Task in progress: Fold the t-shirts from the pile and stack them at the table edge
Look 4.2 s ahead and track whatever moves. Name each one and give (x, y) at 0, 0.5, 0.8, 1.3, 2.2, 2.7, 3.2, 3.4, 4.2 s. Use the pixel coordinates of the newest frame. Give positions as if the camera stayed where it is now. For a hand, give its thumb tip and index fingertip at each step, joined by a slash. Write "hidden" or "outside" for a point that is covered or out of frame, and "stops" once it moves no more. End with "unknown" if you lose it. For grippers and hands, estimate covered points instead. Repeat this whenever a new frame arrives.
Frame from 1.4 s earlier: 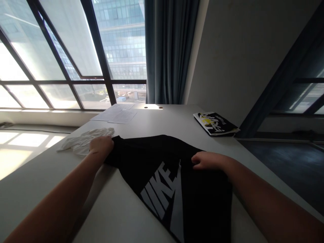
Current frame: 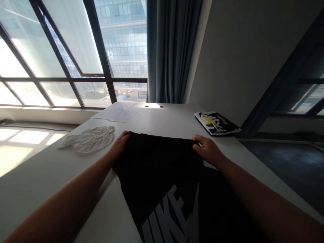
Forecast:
black Nike t-shirt: (175, 190) (175, 194) (175, 195) (175, 201) (179, 191) (181, 187) (179, 189) (178, 186) (181, 186)
left hand: (131, 137)/(133, 138) (140, 151)/(139, 149) (136, 148)/(139, 144) (147, 155)/(146, 151) (133, 147)/(140, 142) (128, 132)/(127, 130) (142, 151)/(142, 143) (140, 149)/(141, 141) (152, 186)/(160, 169)
right hand: (191, 146)/(192, 148) (179, 166)/(176, 162) (179, 173)/(175, 172) (173, 174)/(169, 169) (196, 139)/(195, 139) unknown

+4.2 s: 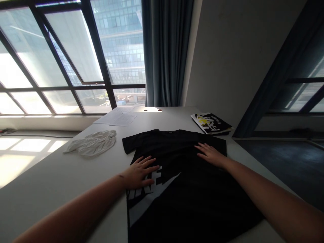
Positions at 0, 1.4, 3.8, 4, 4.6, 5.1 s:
black Nike t-shirt: (180, 182) (171, 181) stops
left hand: (153, 182)/(159, 167) (145, 140)/(143, 135) (127, 140)/(125, 137) (126, 138)/(126, 136) (129, 138)/(126, 138) (129, 138)/(127, 137)
right hand: (197, 155)/(195, 147) (198, 144)/(201, 140) (216, 143)/(220, 144) (217, 139)/(219, 137) (200, 133)/(195, 129) (184, 149)/(182, 141)

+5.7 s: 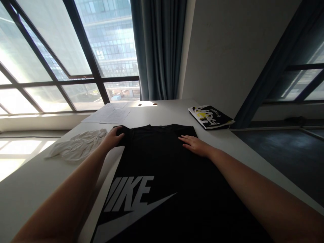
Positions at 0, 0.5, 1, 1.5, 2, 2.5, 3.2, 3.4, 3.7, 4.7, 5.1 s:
black Nike t-shirt: (167, 181) (168, 181) (169, 178) (169, 178) (169, 178) (169, 178) (168, 177) (167, 174) (166, 175) (164, 183) (161, 181)
left hand: (125, 134)/(123, 127) (146, 150)/(145, 140) (145, 136)/(141, 133) (146, 132)/(139, 129) (154, 132)/(149, 130) (156, 129)/(151, 125) (140, 155)/(137, 144) (140, 150)/(139, 140) (144, 195)/(150, 176) (88, 225)/(91, 229) outside/(77, 242)
right hand: (182, 145)/(178, 138) (182, 146)/(178, 140) (186, 139)/(183, 133) (187, 140)/(187, 133) (183, 143)/(180, 136) (184, 143)/(181, 136) (177, 147)/(174, 138) (178, 143)/(174, 136) (182, 168)/(176, 154) (130, 143)/(133, 141) (127, 136)/(126, 130)

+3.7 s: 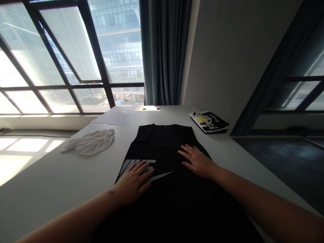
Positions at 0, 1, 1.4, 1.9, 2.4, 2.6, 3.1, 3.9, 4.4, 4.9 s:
black Nike t-shirt: (168, 172) (166, 179) (164, 178) (167, 176) (174, 174) (174, 173) (171, 172) (172, 173) (170, 175) (161, 175)
left hand: (149, 183)/(155, 168) (105, 202)/(106, 207) (89, 223)/(94, 217) (92, 221)/(98, 220) (161, 242)/(160, 227) (159, 241)/(160, 206) (148, 230)/(154, 200) outside outside outside/(169, 242)
right hand: (183, 164)/(178, 152) (137, 141)/(139, 140) (133, 135)/(133, 131) (142, 126)/(142, 127) (162, 134)/(161, 132) (159, 132)/(159, 129) (149, 133)/(151, 128) (191, 134)/(189, 133) (191, 133)/(188, 130) (169, 126)/(169, 123)

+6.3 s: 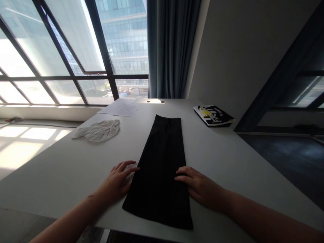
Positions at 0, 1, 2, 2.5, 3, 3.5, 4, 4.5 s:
black Nike t-shirt: (163, 170) (168, 158) (168, 171) (169, 176) (167, 169) (171, 176) stops
left hand: (132, 182)/(139, 172) (149, 167)/(149, 164) (148, 171)/(152, 165) (154, 132)/(153, 128) (153, 124)/(155, 120) (147, 145)/(154, 139) (153, 147)/(158, 141) (160, 152)/(165, 144)
right hand: (187, 192)/(173, 186) (188, 169)/(188, 173) (191, 182)/(184, 169) (176, 135)/(174, 131) (174, 126)/(173, 119) (182, 144)/(175, 136) (189, 148)/(183, 150) (176, 148)/(170, 139)

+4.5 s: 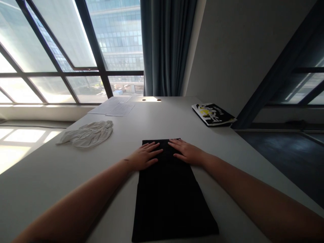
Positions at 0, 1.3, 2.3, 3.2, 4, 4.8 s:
black Nike t-shirt: (170, 189) (164, 152) (164, 151) (173, 171) (171, 169) (168, 167)
left hand: (157, 159)/(163, 149) (141, 173)/(153, 169) (143, 172)/(155, 167) (150, 153)/(153, 152) (152, 152)/(155, 153) (155, 163)/(157, 152)
right hand: (175, 153)/(168, 143) (190, 172)/(177, 168) (190, 169)/(181, 167) (188, 151)/(188, 152) (185, 149)/(181, 147) (179, 159)/(176, 149)

